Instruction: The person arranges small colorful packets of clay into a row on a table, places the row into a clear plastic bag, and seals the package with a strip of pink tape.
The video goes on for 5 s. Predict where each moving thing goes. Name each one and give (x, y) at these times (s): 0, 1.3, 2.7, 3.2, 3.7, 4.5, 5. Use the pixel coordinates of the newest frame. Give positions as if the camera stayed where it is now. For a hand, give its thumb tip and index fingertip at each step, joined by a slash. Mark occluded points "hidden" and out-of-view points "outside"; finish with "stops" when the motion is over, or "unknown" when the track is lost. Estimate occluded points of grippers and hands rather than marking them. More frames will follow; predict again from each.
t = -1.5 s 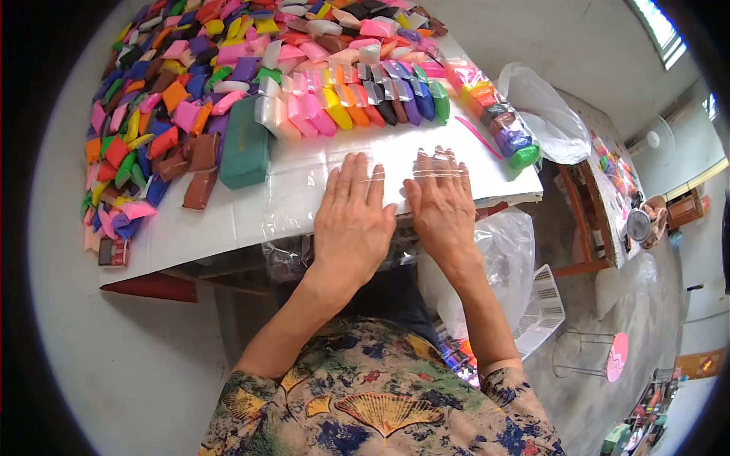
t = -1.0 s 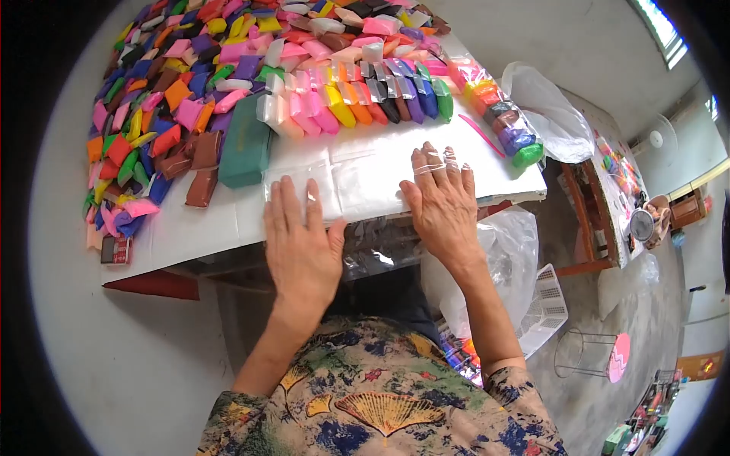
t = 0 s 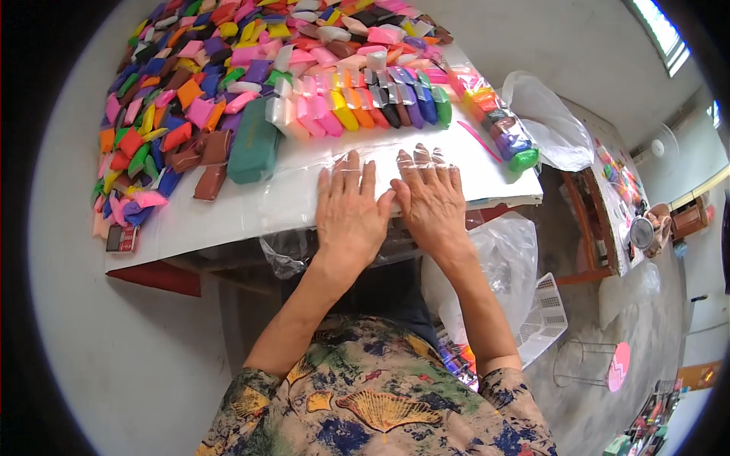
clear plastic bag: (363, 196) (356, 187) (368, 191) (368, 187) (376, 176) (376, 182) (366, 189)
blue and green clay packet pair: (435, 107) (435, 107) (435, 107) (435, 107) (435, 107) (435, 110) (478, 151)
left hand: (385, 195)/(367, 160) (385, 222)/(375, 186) (331, 188)/(301, 165) (387, 201)/(372, 163) (390, 201)/(373, 163) (389, 203)/(378, 160) (388, 198)/(397, 143)
right hand: (395, 183)/(410, 152) (391, 179)/(406, 143) (404, 189)/(425, 153) (408, 196)/(421, 158) (420, 85)/(453, 88) (426, 105)/(448, 107) (467, 162)/(502, 137)

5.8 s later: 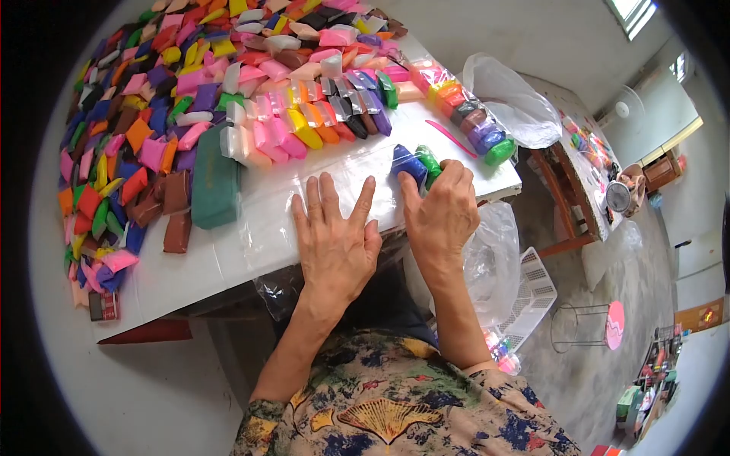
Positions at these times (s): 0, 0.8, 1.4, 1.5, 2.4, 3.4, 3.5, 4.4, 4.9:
right hand: (404, 176)/(442, 169) (409, 181)/(456, 163) (403, 168)/(461, 135) (403, 160)/(457, 126) (398, 163)/(451, 124) (443, 184)/(454, 172) (442, 184)/(452, 175) (342, 102)/(387, 104) (373, 108)/(395, 107)

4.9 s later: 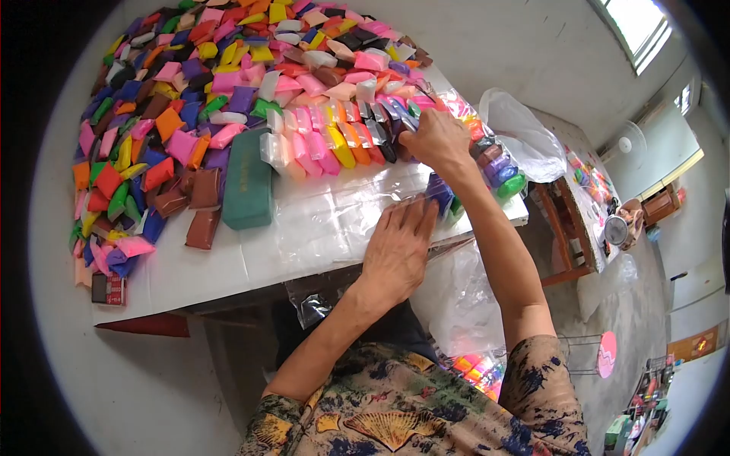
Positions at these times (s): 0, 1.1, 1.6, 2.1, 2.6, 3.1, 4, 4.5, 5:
brown and purple clay packet pair: (405, 146) (431, 214) (427, 200) (428, 197) (431, 190) stops
red and black clay packet pair: (381, 148) (381, 148) (381, 148) (381, 148) (381, 148) (377, 145) (426, 220) (415, 215) (409, 199)
left hand: (421, 243)/(432, 203) (387, 226)/(393, 197) (402, 229)/(409, 196) (405, 224)/(408, 192) (402, 231)/(408, 193) (401, 232)/(408, 189) (390, 226)/(404, 187) (386, 224)/(391, 184) (378, 227)/(384, 197)
right hand: (405, 136)/(423, 137) (432, 229)/(456, 212) (424, 220)/(443, 217) (433, 235)/(446, 224) (366, 137)/(396, 140) (373, 139)/(391, 142) (430, 241)/(447, 216) (410, 233)/(433, 214) (403, 222)/(422, 216)

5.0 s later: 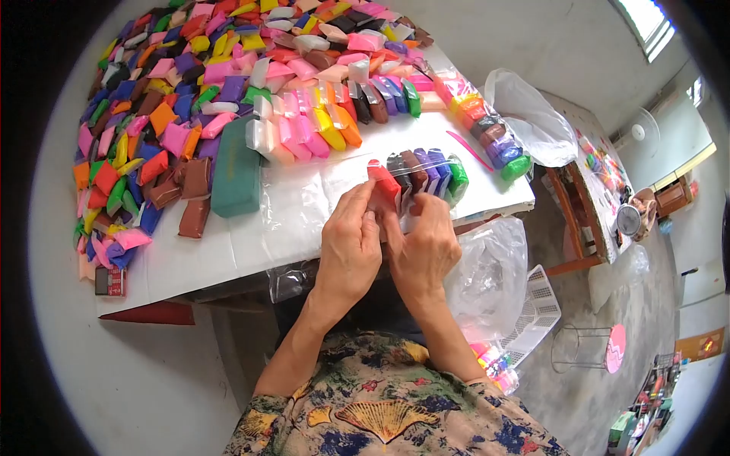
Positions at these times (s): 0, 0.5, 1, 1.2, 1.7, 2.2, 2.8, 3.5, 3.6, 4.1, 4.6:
red and black clay packet pair: (391, 180) (391, 172) (370, 186) stops
yellow and orange clay packet pair: (339, 129) (339, 129) (339, 129) (339, 129) (333, 132) (360, 95) (381, 201) (363, 187) (363, 187) (357, 177) (336, 190)
left hand: (365, 210)/(371, 178) (367, 204)/(376, 169) (375, 218)/(376, 173) (371, 216)/(376, 172) (374, 218)/(375, 171) (359, 205)/(361, 165) (350, 207)/(349, 167) (336, 213)/(344, 184) (336, 210)/(343, 182) (345, 215)/(344, 180) (360, 227)/(352, 181)
right hand: (393, 206)/(413, 199) (395, 218)/(407, 206) (354, 121)/(388, 124) (315, 122)/(363, 122) (328, 121)/(354, 118) (360, 96)/(393, 90) (387, 211)/(402, 191) (364, 206)/(395, 192) (366, 216)/(391, 206) (360, 206)/(375, 195) (285, 129)/(333, 129)

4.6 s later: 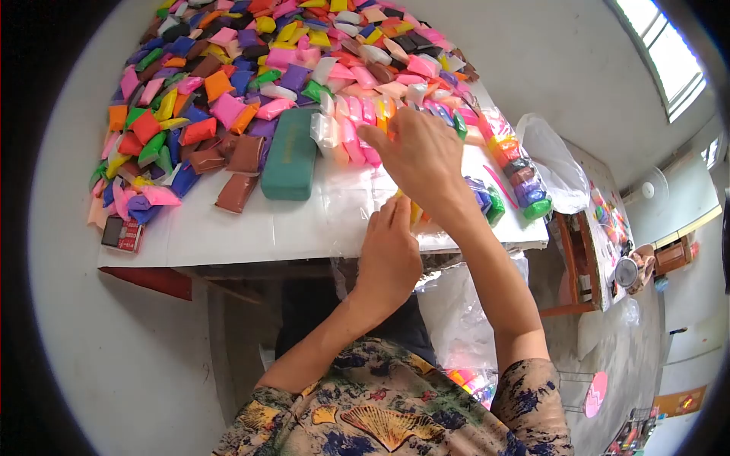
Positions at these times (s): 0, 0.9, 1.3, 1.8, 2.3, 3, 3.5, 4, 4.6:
pink clay packet pair: (360, 145) (354, 144) (388, 126) (422, 215) (400, 205) (396, 195) (397, 185) (401, 182) (401, 193)
left hand: (405, 235)/(407, 193) (408, 243)/(405, 200) (401, 237)/(402, 187) (385, 226)/(392, 195) (373, 237)/(376, 201) (387, 217)/(369, 185) (399, 205)/(379, 180) (393, 202)/(379, 167) (398, 225)/(374, 187)
right hand: (360, 131)/(400, 142) (356, 141)/(376, 134) (384, 130)/(411, 123) (419, 225)/(433, 208) (394, 221)/(424, 201) (397, 225)/(413, 216) (396, 234)/(409, 211) (385, 264)/(396, 234) (433, 259)/(444, 234)

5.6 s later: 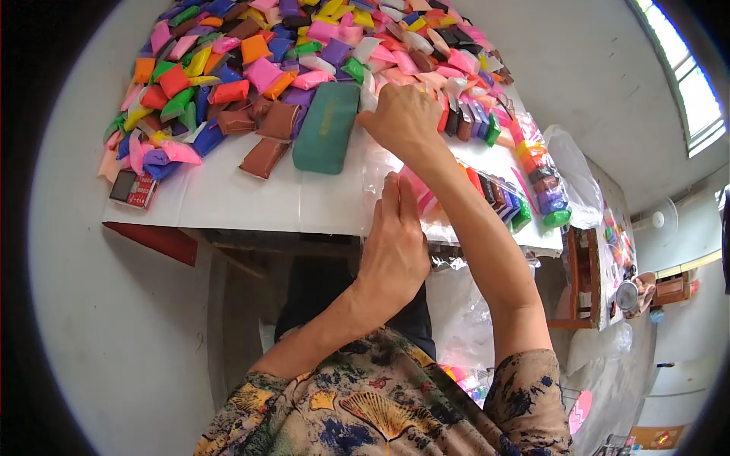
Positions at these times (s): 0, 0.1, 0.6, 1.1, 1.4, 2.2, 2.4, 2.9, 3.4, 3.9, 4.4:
white and peach clay packet pair: (373, 108) (378, 107) (442, 193) (431, 208) (418, 210) (401, 204) (395, 193) (393, 183) (391, 178) (392, 175) (396, 173)
left hand: (407, 225)/(407, 175) (405, 229)/(401, 174) (402, 233)/(402, 176) (397, 240)/(393, 178) (388, 249)/(387, 191) (372, 224)/(363, 228) (369, 222)/(363, 224) (364, 224)/(358, 227) (365, 219)/(357, 224) (365, 219)/(361, 225) (368, 217)/(361, 205)
right hand: (361, 116)/(387, 109) (369, 113)/(395, 109) (443, 207)/(451, 193) (431, 219)/(444, 207) (413, 225)/(432, 211) (399, 225)/(421, 210) (389, 212)/(414, 203) (384, 207)/(418, 207) (387, 203)/(403, 205) (385, 187)/(411, 194) (382, 193)/(399, 204)

